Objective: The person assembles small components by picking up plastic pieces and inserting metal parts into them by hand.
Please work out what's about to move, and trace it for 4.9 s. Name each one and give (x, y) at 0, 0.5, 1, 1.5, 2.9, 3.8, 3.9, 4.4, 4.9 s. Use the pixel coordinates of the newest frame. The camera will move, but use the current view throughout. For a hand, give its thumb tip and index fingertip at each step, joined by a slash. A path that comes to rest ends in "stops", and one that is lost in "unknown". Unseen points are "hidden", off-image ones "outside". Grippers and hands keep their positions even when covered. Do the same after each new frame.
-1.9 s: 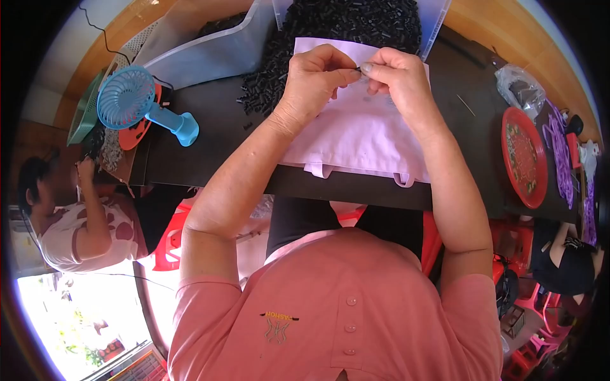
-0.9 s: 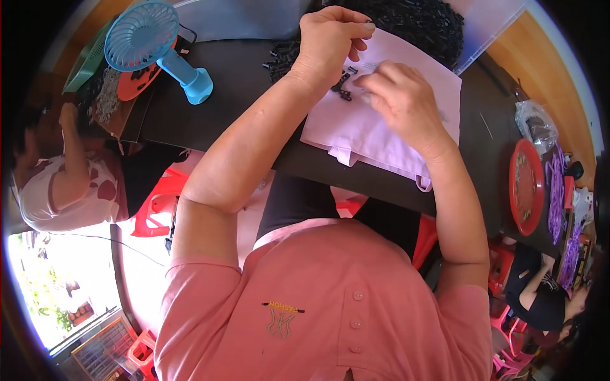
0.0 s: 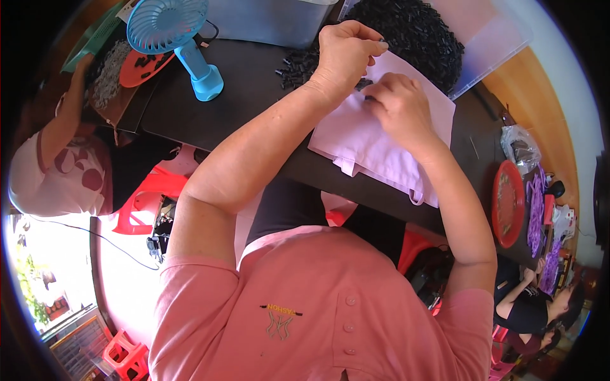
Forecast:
small black plastic piece: (382, 40) (382, 41) (383, 42) (383, 48) (399, 87) stops
small black plastic piece: hidden hidden (377, 102) (376, 107) (412, 85) (409, 90) stops
left hand: (384, 46)/(381, 44) (382, 46)/(378, 44) (383, 48)/(381, 45) (384, 53)/(381, 51) (397, 90)/(399, 87) stops
right hand: (372, 103)/(368, 93) (377, 98)/(371, 89) (383, 106)/(377, 100) (383, 108)/(378, 102) (417, 91)/(420, 88) (417, 92)/(414, 86) (415, 91)/(413, 85) (415, 92)/(416, 88) (407, 95)/(408, 86)

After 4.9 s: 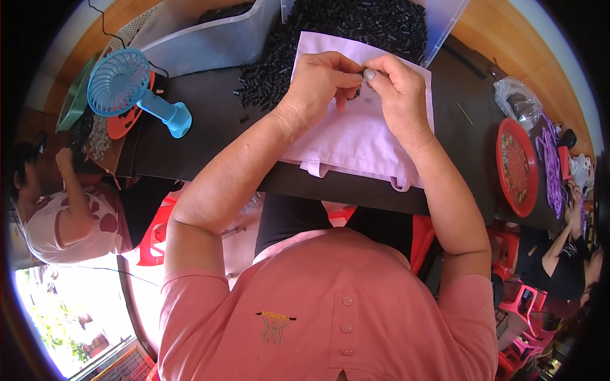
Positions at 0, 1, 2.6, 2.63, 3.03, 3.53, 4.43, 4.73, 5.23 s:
small black plastic piece: (361, 73) (377, 80) hidden hidden hidden hidden hidden hidden hidden
small black plastic piece: (365, 70) (379, 80) hidden hidden hidden hidden hidden hidden hidden
left hand: (358, 77)/(360, 75) (370, 71)/(374, 81) (314, 77)/(314, 68) (314, 78)/(313, 69) (331, 86)/(335, 79) (364, 84)/(362, 78) (355, 63)/(365, 70) (352, 61)/(358, 66) (360, 66)/(365, 70)
right hand: (369, 76)/(366, 67) (359, 80)/(379, 80) (376, 66)/(382, 65) (376, 68)/(381, 67) (383, 64)/(387, 62) (382, 60)/(387, 57) (376, 76)/(377, 72) (382, 92)/(379, 87) (375, 76)/(368, 66)

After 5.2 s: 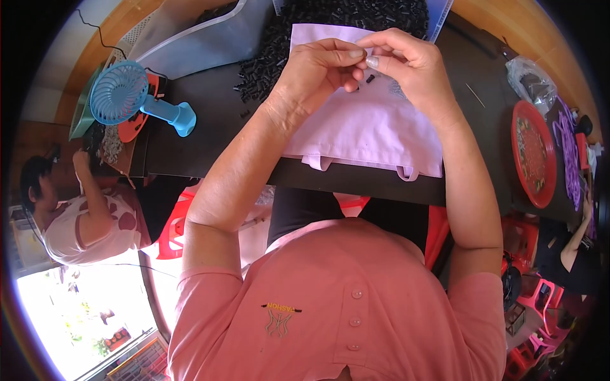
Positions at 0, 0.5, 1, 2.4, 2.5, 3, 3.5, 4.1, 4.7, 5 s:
small black plastic piece: (365, 53) (362, 57) (319, 30) (362, 63) (364, 66) (363, 58) (362, 57) (366, 55) (368, 62) (363, 64)
tiny metal spring: (369, 56) (365, 57) (376, 47) (371, 55) (368, 58) (367, 54) (365, 55) (369, 53) (370, 58) hidden
left hand: (356, 51)/(362, 55) (356, 54)/(361, 63) (315, 31)/(320, 38) (360, 70)/(358, 65) (362, 72)/(359, 65) (363, 65)/(360, 54) (361, 60)/(362, 55) (366, 62)/(364, 60) (366, 68)/(365, 64) (363, 69)/(364, 64)
right hand: (372, 60)/(364, 51) (368, 63)/(366, 59) (382, 49)/(380, 44) (378, 58)/(376, 54) (375, 59)/(374, 56) (373, 59)/(373, 55) (371, 60)/(371, 54) (374, 56)/(374, 52) (376, 57)/(372, 54) (368, 59)/(366, 56)

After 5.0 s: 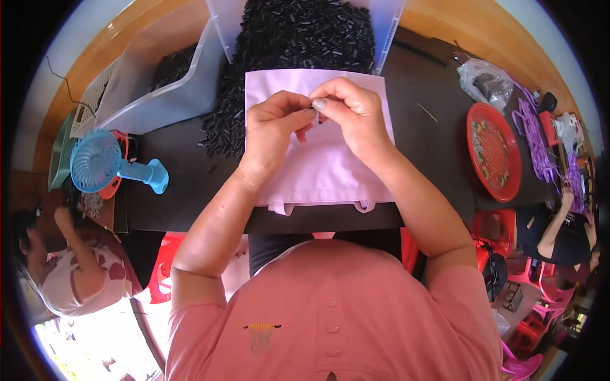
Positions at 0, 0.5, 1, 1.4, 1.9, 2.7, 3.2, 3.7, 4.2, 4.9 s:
small black plastic piece: (313, 108) (312, 109) (313, 106) (271, 79) (277, 88) (309, 99) (313, 102) (316, 105) stops
small black plastic piece: hidden hidden hidden (309, 113) (310, 115) (320, 92) (317, 99) stops
left hand: (313, 113)/(314, 107) (309, 112)/(310, 107) (308, 106)/(311, 104) (268, 83)/(274, 82) (278, 91)/(278, 89) (305, 105)/(307, 99) (311, 108)/(312, 103) (315, 111)/(314, 106) stops
right hand: (317, 103)/(314, 100) (317, 105)/(312, 103) (320, 106)/(315, 101) (328, 105)/(320, 104) (323, 114)/(315, 111) (328, 94)/(323, 89) (327, 99)/(319, 93) (326, 101)/(320, 96) (331, 101)/(317, 95) (320, 100)/(319, 100)

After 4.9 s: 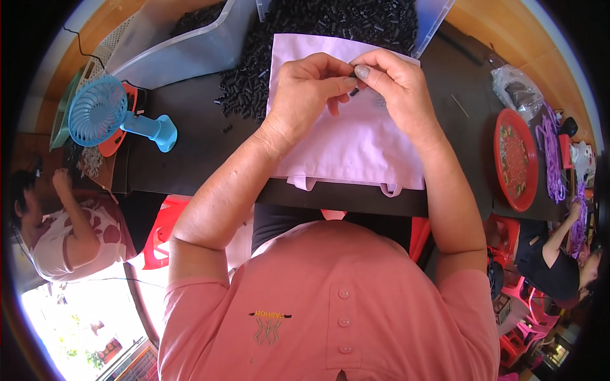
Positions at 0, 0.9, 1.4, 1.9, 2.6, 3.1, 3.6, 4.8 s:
small black plastic piece: (354, 75) (354, 78) (355, 78) (353, 80) (357, 79) (364, 81) hidden hidden
left hand: (352, 80)/(352, 76) (350, 80)/(352, 78) (352, 81)/(354, 80) (351, 83)/(351, 83) (344, 72)/(353, 78) (348, 68)/(359, 82) outside (220, 127)/(212, 122)
right hand: (359, 69)/(357, 70) (362, 70)/(360, 70) (366, 71)/(363, 70) (361, 77)/(357, 73) (351, 87)/(362, 74) (351, 87)/(367, 78) (366, 57)/(379, 42) (353, 49)/(354, 43)

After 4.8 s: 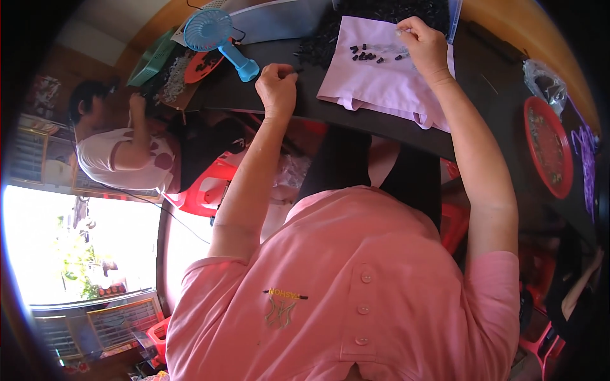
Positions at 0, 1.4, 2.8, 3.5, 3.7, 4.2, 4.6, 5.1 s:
lilac cloth bag: (389, 74) (389, 74) (388, 77) (390, 90) (388, 91) (388, 97) stops
left hand: (294, 76)/(288, 71) (302, 77)/(298, 75) (355, 27)/(366, 19) (362, 45)/(365, 44) (370, 56)/(370, 51) (368, 51)/(372, 45) (368, 56)/(370, 52) (370, 62)/(368, 57)
right hand: (398, 32)/(399, 28) (415, 37)/(417, 34) (422, 47)/(419, 40) (419, 56)/(410, 45) (415, 54)/(407, 46) (414, 56)/(412, 55) (411, 55)/(407, 52) (408, 58)/(404, 55)

